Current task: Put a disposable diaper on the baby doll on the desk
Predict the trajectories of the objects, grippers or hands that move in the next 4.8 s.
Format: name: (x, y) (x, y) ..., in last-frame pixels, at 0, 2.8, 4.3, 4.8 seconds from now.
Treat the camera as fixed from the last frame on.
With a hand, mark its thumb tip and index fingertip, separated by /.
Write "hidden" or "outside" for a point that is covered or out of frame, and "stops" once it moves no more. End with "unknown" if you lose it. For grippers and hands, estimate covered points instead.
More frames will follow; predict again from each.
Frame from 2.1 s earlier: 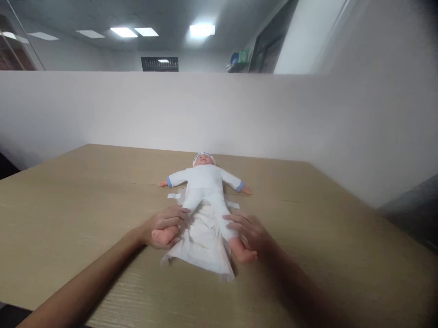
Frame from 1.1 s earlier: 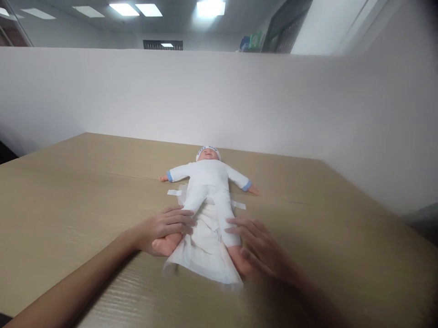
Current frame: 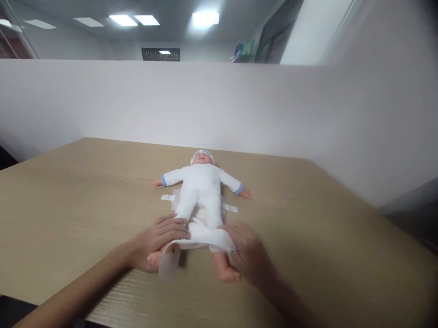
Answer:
white disposable diaper: (198, 232) (204, 208) (201, 208) (197, 209)
left hand: (173, 264)/(189, 239) (210, 185)/(211, 184) (223, 216)/(224, 194) (222, 215)/(223, 179)

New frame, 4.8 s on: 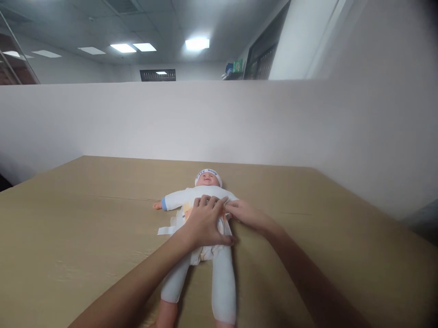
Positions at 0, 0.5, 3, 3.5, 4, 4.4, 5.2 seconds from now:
left hand: (233, 242)/(229, 198) (234, 239)/(229, 197) (218, 221)/(223, 199) (208, 208)/(208, 198) (173, 229)/(170, 219) (171, 232)/(167, 228) (171, 213)/(173, 213)

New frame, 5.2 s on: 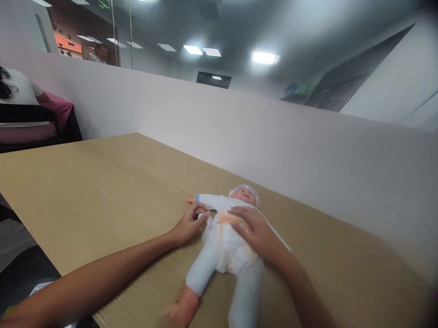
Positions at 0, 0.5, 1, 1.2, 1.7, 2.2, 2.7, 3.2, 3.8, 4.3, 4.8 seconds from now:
white disposable diaper: (231, 242) (231, 244) (232, 245) (232, 245) (232, 246) (233, 247) (239, 244) (240, 248) (238, 245) (237, 248) (241, 251)
left hand: (209, 212)/(207, 212) (224, 212)/(219, 208) (233, 215)/(232, 209) (235, 219)/(235, 211) (235, 222)/(238, 214) (238, 221)/(237, 217) (228, 285)/(228, 274) (228, 265)/(218, 252) (226, 257)/(220, 258) (226, 264)/(215, 257) (228, 263)/(219, 266)
right hand: (232, 222)/(228, 214) (233, 226)/(228, 215) (232, 226)/(228, 215) (231, 226)/(228, 215) (233, 227)/(230, 213) (236, 224)/(229, 214) outside (249, 284)/(250, 286) (231, 272)/(234, 270) (238, 273)/(246, 267) (240, 274)/(249, 265)

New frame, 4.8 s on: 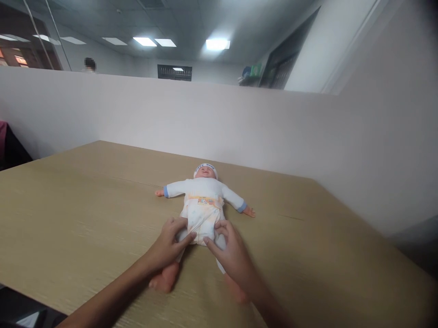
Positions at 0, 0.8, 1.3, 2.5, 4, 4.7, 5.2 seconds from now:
left hand: (196, 232)/(191, 238) (195, 233)/(185, 228) (196, 233)/(199, 230) (196, 229)/(198, 224) (191, 244)/(193, 232) (191, 252)/(190, 244) (185, 249)/(191, 237)
right hand: (207, 237)/(215, 228) (215, 241)/(223, 234) (209, 237)/(211, 244) (208, 241)/(207, 238) (205, 250)/(206, 240) (203, 252)/(208, 250) (205, 250)/(208, 248)

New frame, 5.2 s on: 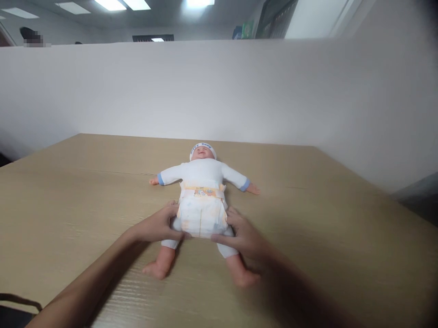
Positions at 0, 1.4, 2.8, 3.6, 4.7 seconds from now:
left hand: (188, 237)/(193, 223) (184, 233)/(190, 223) (197, 225)/(198, 219) (197, 233)/(191, 230) (197, 241)/(195, 230)
right hand: (210, 236)/(213, 232) (217, 244)/(211, 228) (212, 216)/(211, 227) (213, 212)/(216, 230) (204, 241)/(206, 231)

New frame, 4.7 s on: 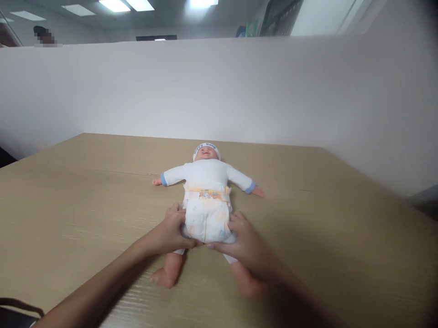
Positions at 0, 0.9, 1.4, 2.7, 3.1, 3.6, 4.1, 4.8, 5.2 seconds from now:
left hand: (201, 245)/(199, 233) (187, 241)/(194, 231) (195, 243)/(199, 224) (193, 209)/(192, 226) (191, 207)/(195, 216) (191, 207)/(197, 215) (197, 217)/(201, 215) (191, 244)/(195, 230) (189, 243)/(198, 228)
right hand: (209, 245)/(211, 234) (212, 242)/(213, 234) (214, 242)/(214, 226) (218, 218)/(220, 231) (221, 217)/(219, 226) (222, 217)/(218, 224) (219, 228)/(215, 223) (214, 243)/(212, 236) (214, 242)/(214, 235)

